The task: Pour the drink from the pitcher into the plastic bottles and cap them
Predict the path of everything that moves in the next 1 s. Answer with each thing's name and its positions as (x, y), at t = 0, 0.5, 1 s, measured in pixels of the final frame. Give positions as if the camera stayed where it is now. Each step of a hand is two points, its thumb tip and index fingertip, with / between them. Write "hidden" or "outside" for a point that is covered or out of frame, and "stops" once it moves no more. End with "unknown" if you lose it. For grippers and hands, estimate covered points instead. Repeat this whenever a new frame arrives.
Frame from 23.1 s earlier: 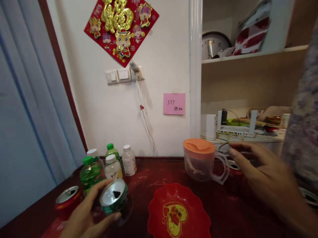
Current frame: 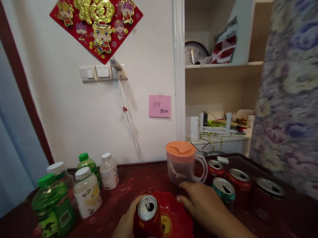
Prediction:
right hand: (182, 196)/(180, 192) (197, 159)/(194, 167) (200, 162)/(197, 167)

